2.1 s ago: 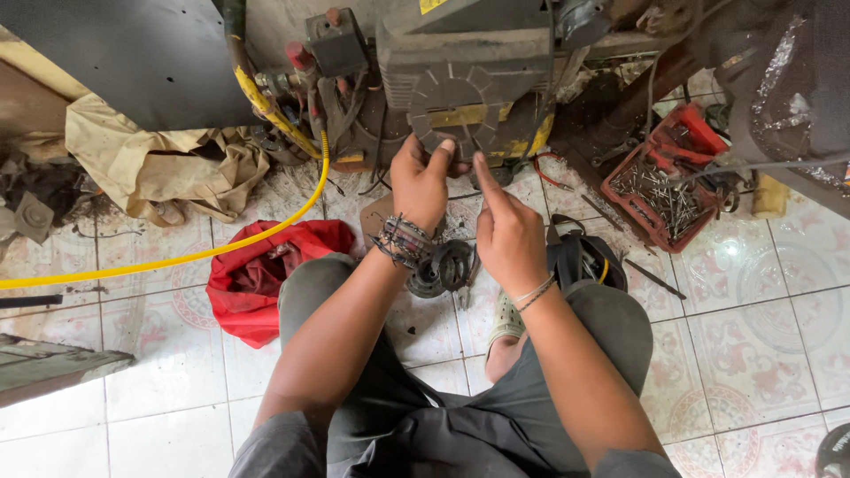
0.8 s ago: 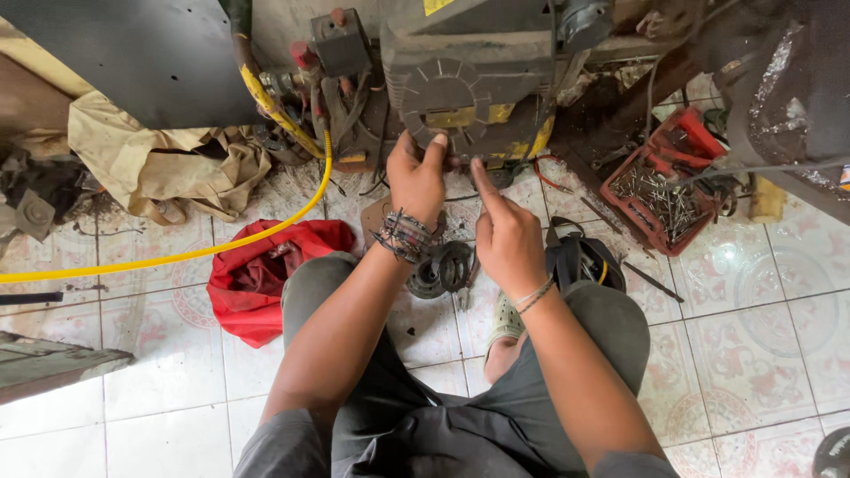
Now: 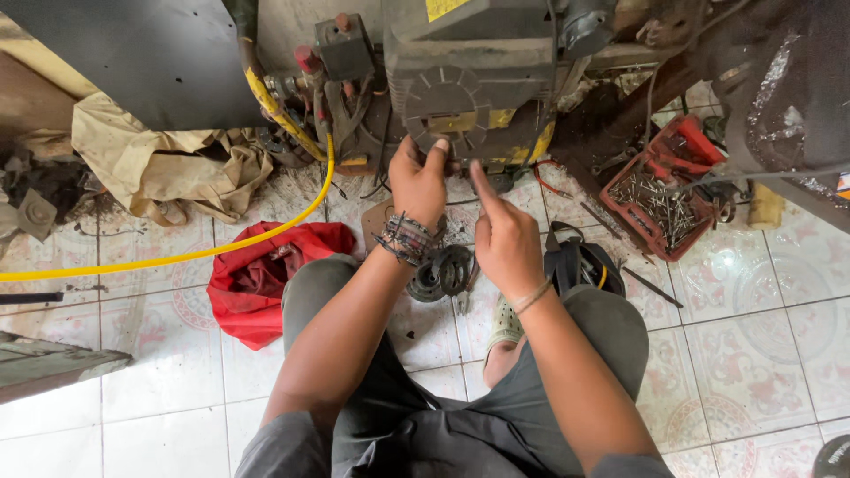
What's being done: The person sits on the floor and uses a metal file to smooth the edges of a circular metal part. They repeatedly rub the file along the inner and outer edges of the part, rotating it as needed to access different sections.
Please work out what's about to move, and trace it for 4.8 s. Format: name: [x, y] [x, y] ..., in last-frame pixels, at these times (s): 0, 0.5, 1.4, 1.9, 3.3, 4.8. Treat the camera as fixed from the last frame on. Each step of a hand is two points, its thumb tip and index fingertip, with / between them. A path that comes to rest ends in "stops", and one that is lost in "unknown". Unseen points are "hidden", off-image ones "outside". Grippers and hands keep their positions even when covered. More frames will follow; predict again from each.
thin flat metal file: [467, 149] [472, 142] [467, 149] [504, 152] [478, 147] [461, 152]
right hand: [494, 210]/[474, 165] [494, 201]/[478, 157] [494, 212]/[474, 167] [512, 204]/[510, 158] [500, 206]/[485, 159] [487, 210]/[467, 166]

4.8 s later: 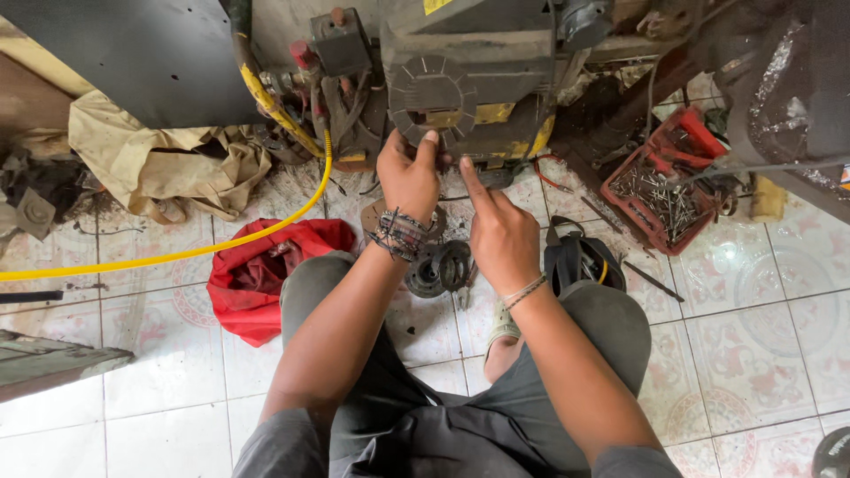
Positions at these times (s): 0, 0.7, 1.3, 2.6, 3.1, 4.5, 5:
grooved metal ring disc: [432, 101] [410, 84] [434, 86] [467, 115] [415, 80] [461, 96] [457, 98]
thin flat metal file: [458, 146] [483, 154] [468, 146] [477, 141] [477, 149] [476, 138] [495, 134]
left hand: [427, 134]/[433, 137] [409, 120]/[411, 115] [428, 123]/[436, 119] [460, 147]/[461, 148] [413, 116]/[416, 110] [452, 135]/[459, 128] [449, 133]/[456, 126]
right hand: [485, 204]/[464, 160] [502, 209]/[491, 165] [494, 205]/[478, 162] [498, 197]/[483, 150] [497, 204]/[484, 159] [500, 193]/[487, 151] [512, 191]/[504, 146]

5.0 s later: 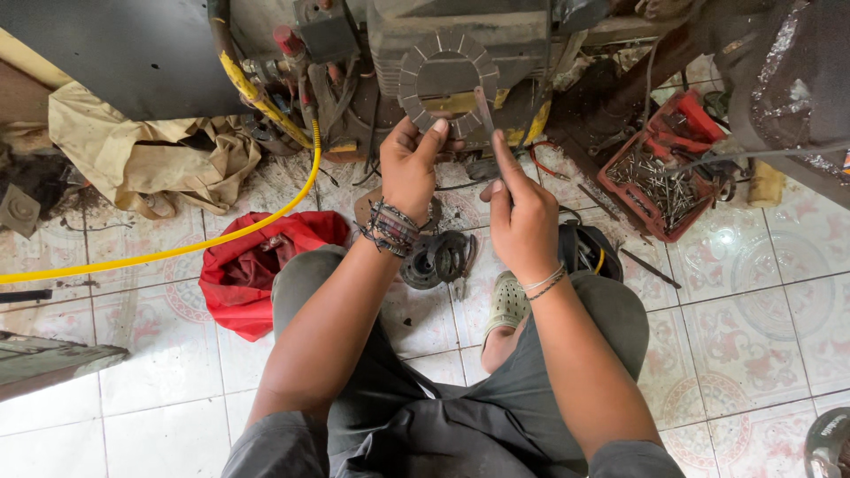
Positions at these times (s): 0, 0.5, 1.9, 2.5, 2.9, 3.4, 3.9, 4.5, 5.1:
grooved metal ring disc: [448, 84] [452, 84] [446, 86] [452, 86] [460, 90] [441, 83] [456, 89] [424, 71] [435, 77]
thin flat metal file: [487, 122] [481, 132] [491, 133] [472, 141] [476, 140] [470, 153] [472, 139] [470, 145] [472, 149]
left hand: [440, 122]/[447, 113] [445, 121]/[450, 113] [437, 119]/[444, 114] [444, 122]/[450, 116] [452, 128]/[456, 120] [434, 122]/[440, 116] [444, 125]/[450, 120] [417, 109]/[425, 103] [429, 114]/[434, 109]
right hand: [506, 181]/[496, 135] [498, 187]/[489, 140] [504, 189]/[500, 137] [489, 184]/[481, 149] [490, 182]/[484, 145] [485, 193]/[475, 159] [486, 184]/[478, 147] [489, 196]/[480, 163] [490, 195]/[480, 163]

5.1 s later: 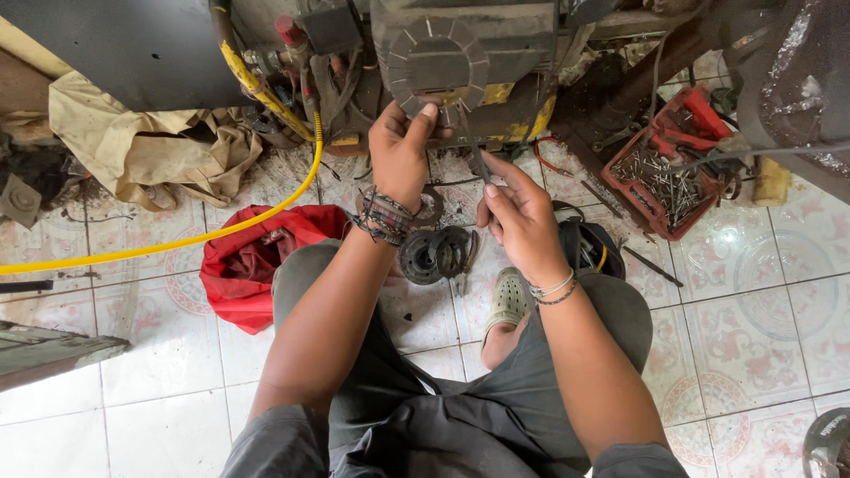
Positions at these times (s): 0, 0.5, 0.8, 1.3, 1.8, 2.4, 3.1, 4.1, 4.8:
grooved metal ring disc: [437, 69] [430, 69] [426, 65] [429, 69] [453, 85] [475, 93] [426, 62] [467, 78] [457, 81]
thin flat metal file: [473, 143] [469, 148] [469, 145] [485, 132] [485, 145] [485, 137] [490, 138] stops
left hand: [430, 107]/[435, 102] [422, 107]/[430, 100] [420, 105]/[428, 99] [423, 102]/[429, 95] [444, 116]/[450, 111] [461, 127]/[469, 122] [420, 101]/[427, 93] [448, 114]/[457, 104] [445, 116]/[455, 111]
right hand: [490, 190]/[482, 157] [486, 192]/[477, 161] [486, 192]/[477, 160] [500, 184]/[494, 150] [495, 180]/[482, 159] [493, 171]/[480, 153] [499, 179]/[481, 156] [507, 171]/[481, 163] [507, 176]/[488, 167]

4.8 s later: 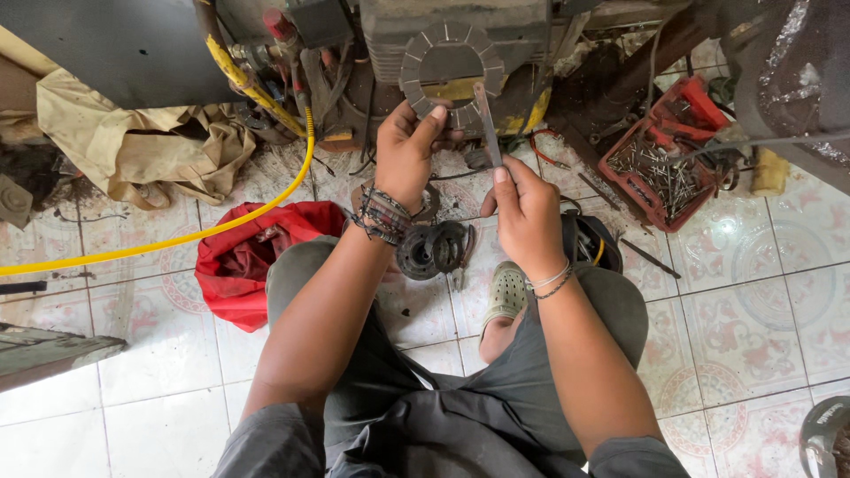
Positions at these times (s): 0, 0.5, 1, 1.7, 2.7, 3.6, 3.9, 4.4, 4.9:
grooved metal ring disc: [452, 74] [457, 77] [465, 87] [473, 94] [402, 61] [458, 71] [465, 75] [448, 66] [456, 76]
thin flat metal file: [487, 126] [480, 131] [482, 124] [483, 122] [467, 148] [544, 120] [487, 128] [476, 137] [474, 132]
left hand: [440, 110]/[449, 105] [447, 112]/[454, 108] [454, 121]/[460, 116] [461, 130]/[465, 124] [403, 94]/[409, 90] [446, 109]/[455, 103] [454, 115]/[461, 106] [438, 108]/[445, 100] [442, 115]/[451, 110]
right hand: [502, 170]/[483, 162] [494, 173]/[480, 164] [494, 167]/[485, 149] [493, 160]/[480, 161] [483, 186]/[477, 187] [535, 166]/[513, 146] [491, 163]/[486, 183] [483, 172]/[481, 165] [481, 172]/[482, 181]

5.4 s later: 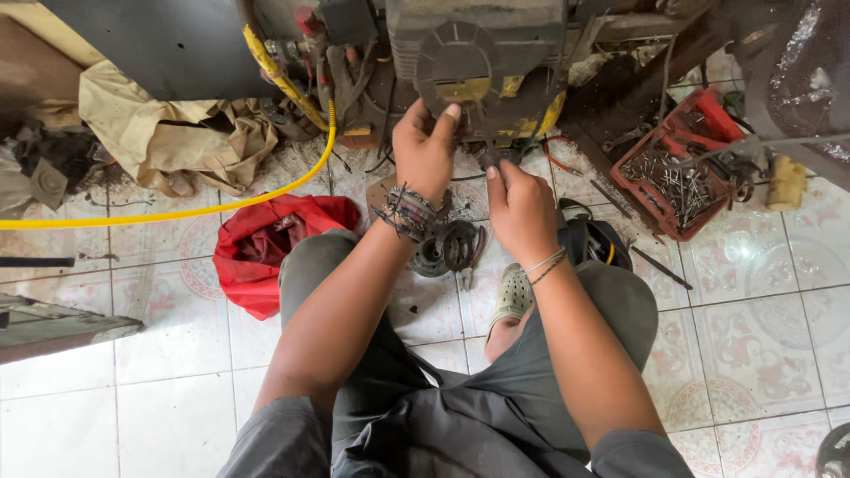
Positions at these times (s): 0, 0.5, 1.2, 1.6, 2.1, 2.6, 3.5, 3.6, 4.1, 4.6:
grooved metal ring disc: [458, 70] [416, 49] [480, 100] [471, 93] [470, 92] [465, 90] [465, 91] [482, 103] [476, 102] [494, 113]
thin flat metal file: [485, 135] [524, 126] [512, 122] [492, 132] [494, 122] [482, 130] [483, 131] [491, 123] [488, 127] [499, 123]
left hand: [455, 107]/[459, 99] [415, 96]/[422, 84] [464, 139]/[474, 122] [459, 135]/[468, 116] [460, 136]/[467, 116] [457, 134]/[463, 115] [454, 136]/[461, 118] [470, 142]/[477, 126] [462, 140]/[471, 126] [477, 150]/[486, 138]
right hand: [492, 170]/[498, 191] [524, 160]/[497, 151] [519, 160]/[496, 147] [498, 162]/[483, 156] [507, 158]/[487, 158] [499, 160]/[478, 159] [500, 165]/[478, 177] [506, 161]/[489, 186] [504, 161]/[493, 198] [511, 158]/[503, 197]

